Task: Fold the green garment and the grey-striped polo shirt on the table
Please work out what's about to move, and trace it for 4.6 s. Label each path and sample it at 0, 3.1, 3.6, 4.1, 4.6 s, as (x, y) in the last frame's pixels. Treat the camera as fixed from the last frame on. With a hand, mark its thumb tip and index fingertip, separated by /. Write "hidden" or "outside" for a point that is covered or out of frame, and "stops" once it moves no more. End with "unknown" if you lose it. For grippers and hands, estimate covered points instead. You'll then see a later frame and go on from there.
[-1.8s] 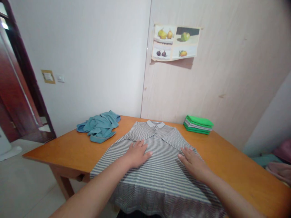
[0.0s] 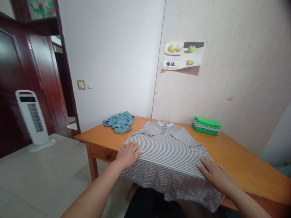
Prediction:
grey-striped polo shirt: (167, 156) (170, 155) (169, 155) (170, 138) (167, 135)
left hand: (142, 152)/(139, 145) (101, 149)/(101, 144) (99, 133)/(100, 128) (128, 108)/(130, 106) (141, 111)/(142, 111)

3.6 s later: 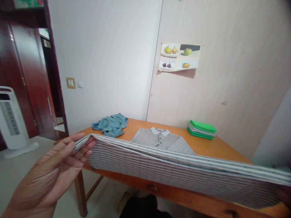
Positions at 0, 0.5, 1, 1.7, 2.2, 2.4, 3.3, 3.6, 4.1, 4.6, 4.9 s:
grey-striped polo shirt: (164, 167) (166, 148) (162, 145) (161, 145) (161, 146) (161, 150) stops
left hand: (77, 143)/(81, 135) (119, 111)/(121, 109) (135, 114)/(136, 114) (138, 116)/(138, 117) (138, 116)/(139, 118) (139, 120)/(140, 121) (157, 128)/(158, 130) (161, 134)/(159, 132) stops

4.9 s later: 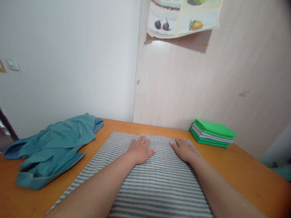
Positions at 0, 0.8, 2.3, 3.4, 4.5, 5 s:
left hand: (156, 150)/(152, 142) (156, 149)/(149, 141) (155, 150)/(149, 140) (126, 147)/(119, 141) (114, 174)/(110, 158) (138, 200)/(134, 170)
right hand: (170, 143)/(174, 140) (178, 144)/(180, 144) (186, 170)/(190, 158) (187, 174)/(186, 162) (187, 170)/(187, 159) (186, 168)/(190, 157)

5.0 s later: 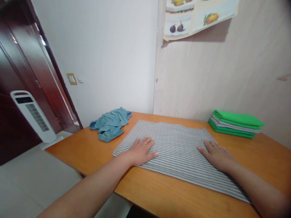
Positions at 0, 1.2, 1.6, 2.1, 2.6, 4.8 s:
grey-striped polo shirt: (173, 150) (173, 150) (173, 150) (173, 150) (173, 150) (187, 149)
right hand: (199, 148)/(205, 142) (186, 152)/(190, 143) (188, 157)/(194, 147) (210, 161)/(216, 153) (247, 170)/(241, 162) (188, 176)/(185, 173)

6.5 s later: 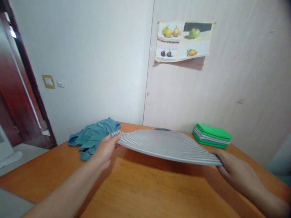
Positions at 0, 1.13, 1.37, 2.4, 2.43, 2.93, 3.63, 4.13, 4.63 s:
grey-striped polo shirt: (163, 145) (166, 172) stops
left hand: (124, 136)/(123, 135) (98, 178)/(95, 176) (116, 169)/(117, 168) (146, 198)/(148, 177) (145, 199)/(147, 177) (130, 147)/(131, 149) (133, 143)/(134, 142) (141, 146)/(140, 145) (142, 152)/(139, 145)

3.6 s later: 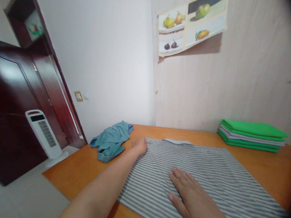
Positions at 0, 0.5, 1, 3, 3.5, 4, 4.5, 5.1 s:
left hand: (145, 144)/(146, 143) (152, 148)/(152, 147) (153, 154)/(151, 146) unknown
right hand: (170, 197)/(169, 176) (170, 197)/(169, 176) (170, 198)/(167, 175) (173, 211)/(164, 184) unknown

